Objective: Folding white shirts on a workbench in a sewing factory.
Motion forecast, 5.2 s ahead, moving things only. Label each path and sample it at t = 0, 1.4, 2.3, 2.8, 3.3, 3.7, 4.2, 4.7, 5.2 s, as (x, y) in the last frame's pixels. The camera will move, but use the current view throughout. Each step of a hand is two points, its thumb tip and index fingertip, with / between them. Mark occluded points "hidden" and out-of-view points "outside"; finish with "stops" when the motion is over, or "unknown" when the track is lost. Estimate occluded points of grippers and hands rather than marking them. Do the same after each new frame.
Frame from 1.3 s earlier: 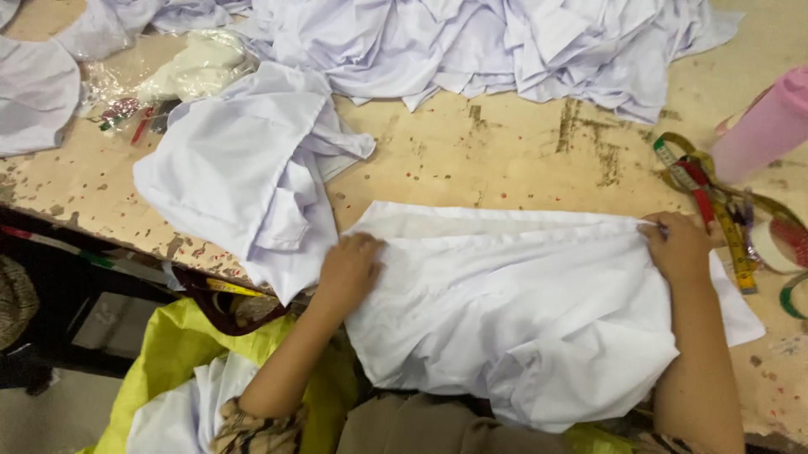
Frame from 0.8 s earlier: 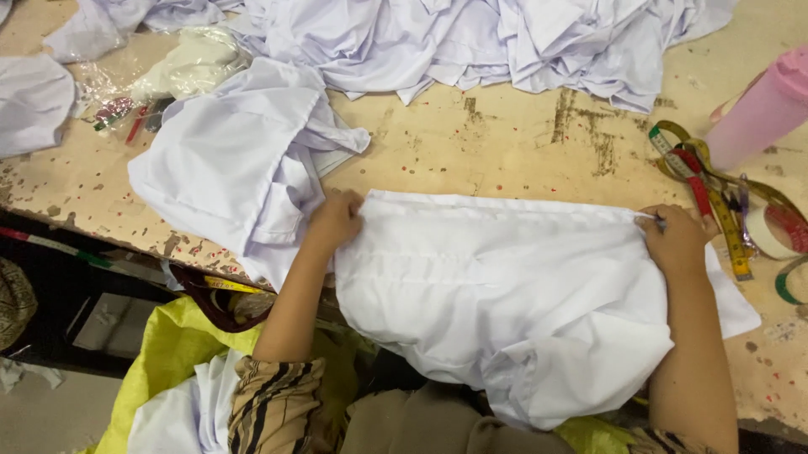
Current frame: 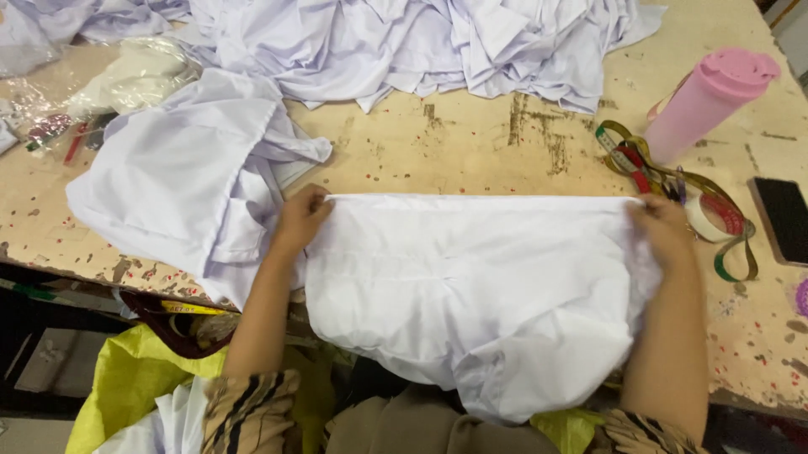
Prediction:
white shirt: (480, 290) (462, 233) (464, 198) (453, 272) (426, 290) (442, 241) (422, 249) (452, 234) (466, 218)
left hand: (330, 203)/(326, 200) (358, 258)/(342, 233) (361, 228)/(360, 190) (437, 271)/(427, 276) (392, 238)/(362, 219) (247, 141)/(232, 109) (286, 189)/(282, 169) (302, 161)/(279, 146) (337, 262)/(337, 245)
right hand: (627, 205)/(628, 204) (480, 224)/(478, 190) (573, 217)/(578, 190) (542, 252)/(543, 241) (453, 297)/(453, 267) (756, 217)/(764, 191) (654, 266)/(644, 222) (613, 190)/(624, 168) (585, 278)/(568, 255)

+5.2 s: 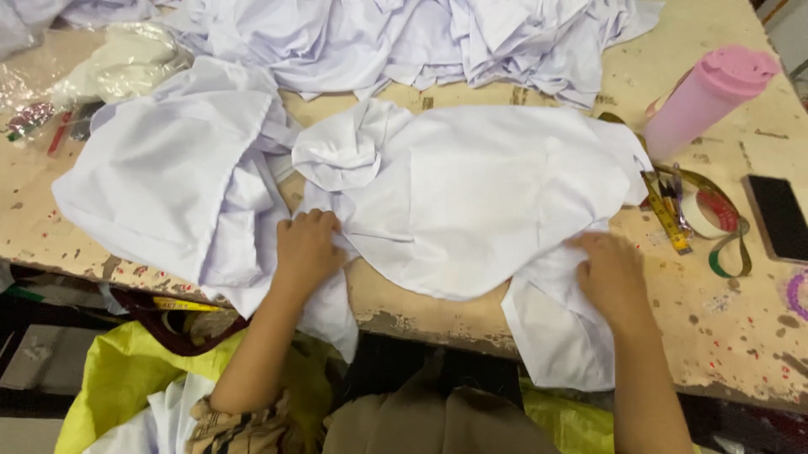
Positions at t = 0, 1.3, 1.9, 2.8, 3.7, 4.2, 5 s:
white shirt: (467, 208) (464, 261) (479, 234) (474, 233) (475, 267) (466, 267) (483, 284)
left hand: (337, 252)/(336, 235) (387, 283)/(378, 248) (357, 183)/(364, 177) (394, 171)/(386, 167) (379, 253)/(384, 257) (355, 228)/(406, 230) (444, 252)/(443, 258)
right hand: (583, 268)/(568, 246) (526, 291)/(534, 248) (369, 235)/(369, 146) (548, 193)/(539, 201) (559, 260)/(556, 246) (442, 266)/(435, 262) (476, 273)/(475, 269)

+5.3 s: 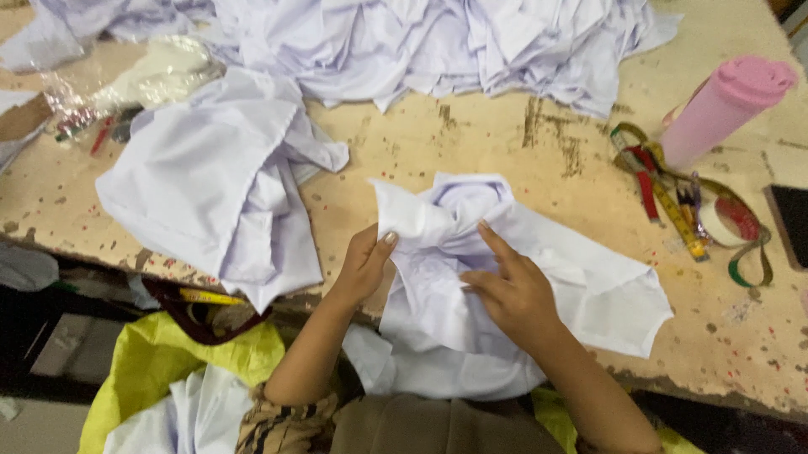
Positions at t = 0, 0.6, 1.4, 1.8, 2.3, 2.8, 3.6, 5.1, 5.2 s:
white shirt: (480, 284) (473, 286) (470, 295) (473, 297) (471, 294) (472, 285) (471, 286) (435, 290) (438, 293)
left hand: (389, 237)/(399, 248) (440, 262)/(440, 258) (399, 273)/(413, 263) (437, 278)/(440, 260) (405, 274)/(412, 270) (383, 254)/(391, 254) (380, 262)/(383, 263) (366, 219)/(370, 214) (370, 223)/(372, 216)
right hand: (470, 281)/(468, 277) (473, 274)/(469, 276) (466, 279)/(468, 270) (443, 276)/(443, 270) (497, 237)/(481, 227) (550, 263)/(556, 220) (488, 277)/(497, 244) (511, 321)/(501, 306) (532, 285)/(522, 280)

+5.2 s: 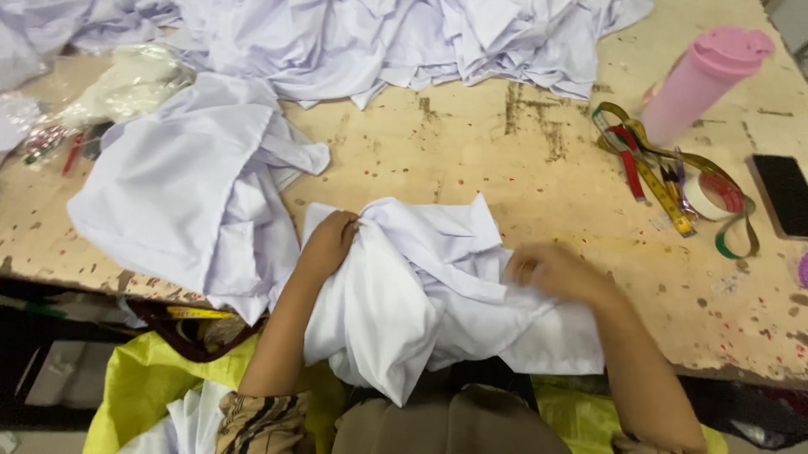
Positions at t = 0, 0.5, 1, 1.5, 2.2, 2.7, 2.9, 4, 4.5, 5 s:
white shirt: (429, 290) (434, 277) (431, 276) (436, 278) (434, 275) (432, 264) (429, 267) (450, 268) (445, 268) (431, 275)
left hand: (354, 224)/(356, 217) (365, 210)/(372, 205) (363, 206)/(365, 198) (355, 201)/(358, 195) (357, 199)/(359, 192) (355, 195)/(357, 189) (352, 195)/(354, 189) (385, 176)/(388, 174) (377, 180)/(384, 175) (376, 177)/(382, 172)
right hand: (521, 275)/(512, 271) (510, 176)/(517, 172) (412, 334)/(412, 334) (557, 213)/(556, 210) (509, 197)/(518, 183) (483, 169)/(500, 162) (475, 174)/(486, 170) (506, 234)/(531, 236) (412, 318)/(393, 308) (452, 238)/(446, 217)

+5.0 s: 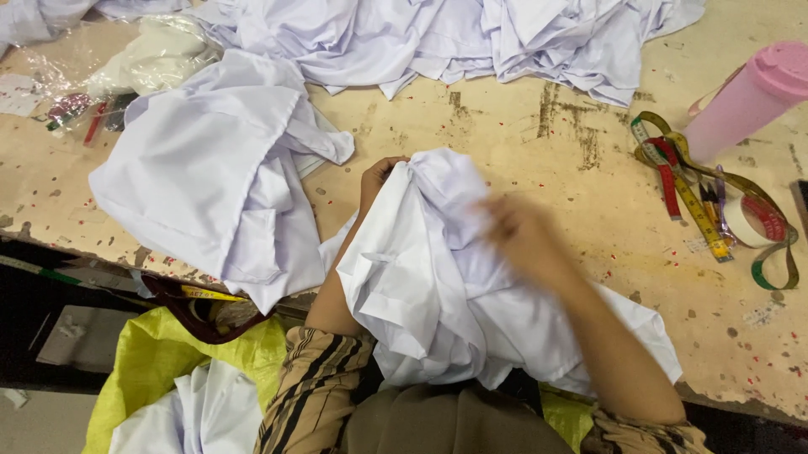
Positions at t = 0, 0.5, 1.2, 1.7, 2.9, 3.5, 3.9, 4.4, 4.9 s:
white shirt: (454, 277) (476, 273) (482, 269) (495, 284) (491, 217) (510, 227) (462, 230) (493, 213) (489, 174)
left hand: (404, 170)/(411, 166) (402, 169)/(409, 165) (412, 166)/(416, 159) (422, 294)/(433, 277) (355, 151)/(344, 148) (415, 277)/(414, 225) (380, 195)/(386, 171) (395, 193)/(377, 176) (346, 205)/(341, 214)
right hand: (482, 243)/(476, 220) (536, 200)/(553, 176) (440, 334)/(437, 310) (572, 259)/(560, 238) (499, 260)/(484, 238) (608, 188)/(663, 160) (571, 206)/(592, 185) (568, 221)/(617, 173) (635, 255)/(644, 228)

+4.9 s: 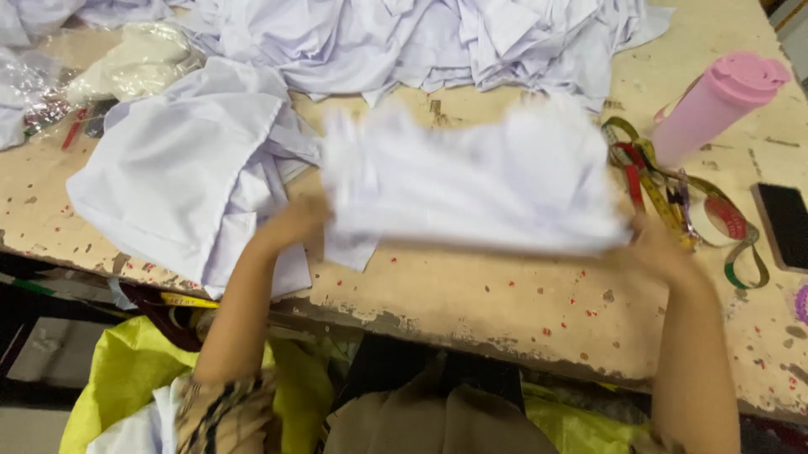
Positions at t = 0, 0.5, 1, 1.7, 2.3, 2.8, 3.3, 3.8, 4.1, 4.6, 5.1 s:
white shirt: (467, 183) (466, 223) (352, 206) (213, 186) (178, 181) stops
white shirt: hidden hidden hidden hidden (513, 13) outside (447, 96) (442, 228) (453, 278) (452, 303) (477, 303)
left hand: (329, 213)/(324, 223) (366, 235)/(347, 214) (310, 222)/(294, 222) (147, 225)/(66, 227) (251, 198)/(212, 167) (412, 277)/(404, 242) (406, 282)/(390, 245) (391, 274)/(367, 224) (309, 223)/(313, 210) (315, 179)/(305, 154) (377, 258)/(383, 241)
right hand: (605, 258)/(613, 233) (544, 211)/(568, 180) (345, 301)/(316, 258) (242, 281)/(234, 241) (452, 139)/(451, 131) (465, 78)/(482, 64) (431, 262)/(421, 269) (434, 285)/(439, 269) (449, 218)/(455, 190) (589, 288)/(629, 254) (450, 205)/(464, 150)

